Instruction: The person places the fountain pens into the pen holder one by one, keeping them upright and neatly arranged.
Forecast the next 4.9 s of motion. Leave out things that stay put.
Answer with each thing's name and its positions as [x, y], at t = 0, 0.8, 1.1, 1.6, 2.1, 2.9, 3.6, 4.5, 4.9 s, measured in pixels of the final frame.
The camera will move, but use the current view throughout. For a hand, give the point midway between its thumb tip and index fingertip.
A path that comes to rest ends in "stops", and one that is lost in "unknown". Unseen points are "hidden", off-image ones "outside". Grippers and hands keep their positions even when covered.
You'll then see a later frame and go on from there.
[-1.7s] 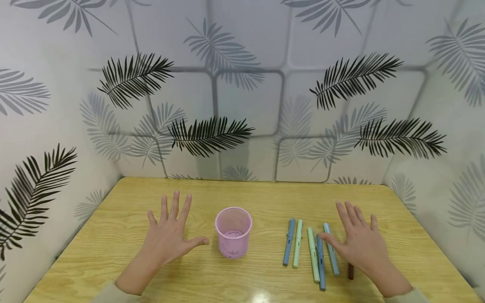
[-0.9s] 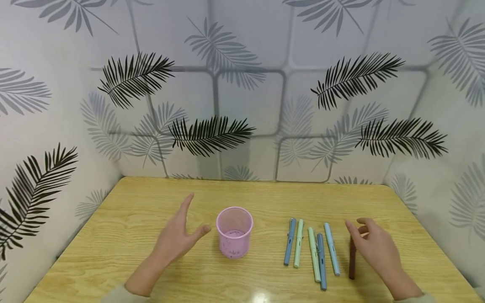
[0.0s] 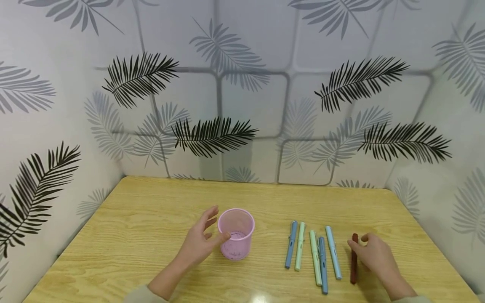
dark red fountain pen: [354, 258] [355, 258] [359, 262] [359, 260] [354, 251] [340, 238] [325, 229] [297, 218] [283, 212]
right hand: [347, 233] [345, 238] [347, 239] [348, 234] [343, 226] [331, 214] [319, 207] [294, 198] [282, 194]

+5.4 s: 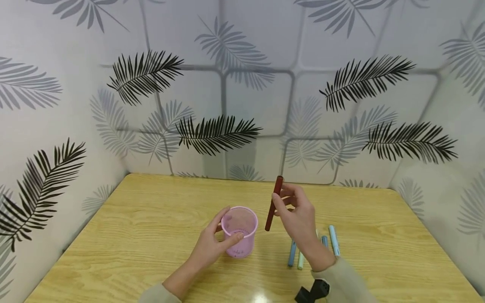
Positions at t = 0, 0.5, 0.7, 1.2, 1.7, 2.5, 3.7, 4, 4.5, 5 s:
dark red fountain pen: [274, 204] [265, 202] [262, 204] [257, 217] [236, 227] stops
right hand: [274, 188] [266, 187] [263, 188] [259, 200] [259, 205] [271, 210] [305, 213] [316, 214] [328, 217] [331, 223]

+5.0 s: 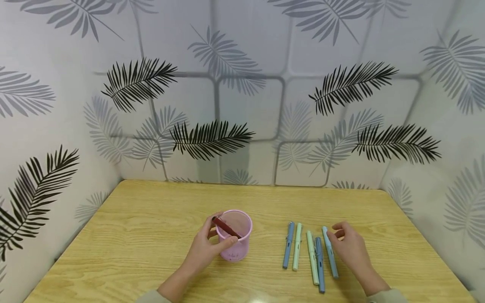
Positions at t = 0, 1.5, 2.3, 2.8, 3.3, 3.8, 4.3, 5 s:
light blue fountain pen: [330, 252] [330, 250] [333, 250] [332, 246] [329, 240] [323, 234] [316, 229] [305, 221]
right hand: [324, 224] [322, 232] [325, 231] [325, 226] [322, 220] [316, 214] [311, 212] [301, 206]

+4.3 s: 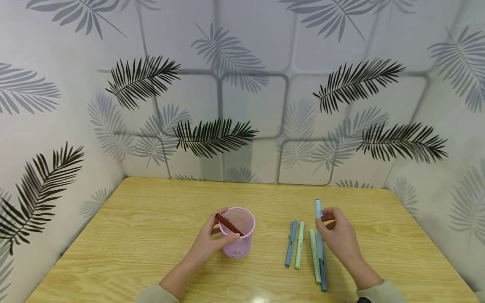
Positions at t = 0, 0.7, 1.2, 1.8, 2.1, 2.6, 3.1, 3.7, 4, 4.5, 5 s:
light blue fountain pen: [319, 229] [308, 221] [295, 216] [279, 210] [272, 208] [258, 204] [253, 210] [251, 220] [250, 222] [240, 225] [240, 225]
right hand: [314, 211] [304, 205] [294, 203] [280, 199] [273, 197] [261, 192] [257, 198] [254, 207] [255, 209] [259, 210] [265, 209]

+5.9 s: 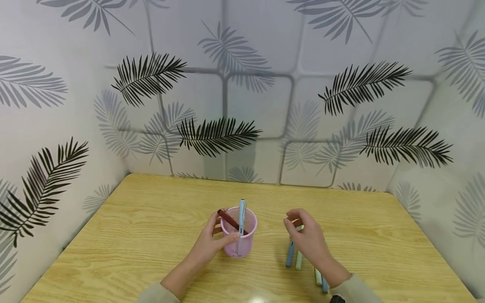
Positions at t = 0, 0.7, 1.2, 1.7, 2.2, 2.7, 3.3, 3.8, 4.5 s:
slate blue fountain pen: [324, 283] [324, 283] [324, 283] [324, 283] [324, 283] [325, 265] [329, 267] [335, 264] [329, 248]
right hand: [283, 212] [299, 214] [313, 216] [320, 226] [319, 236] [318, 238] [320, 241] [324, 237] [321, 221]

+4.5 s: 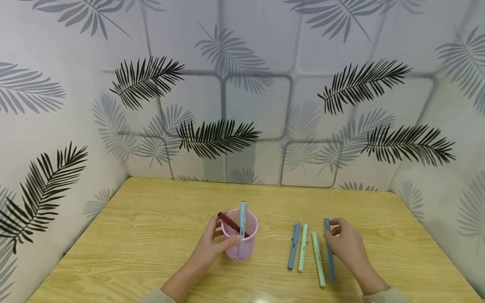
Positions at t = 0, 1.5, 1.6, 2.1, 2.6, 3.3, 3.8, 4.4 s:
slate blue fountain pen: [330, 251] [284, 227] [281, 227] [270, 218] [259, 210] [253, 218] [251, 226] [248, 224]
right hand: [322, 222] [283, 202] [280, 202] [271, 196] [263, 189] [257, 201] [256, 210] [262, 213]

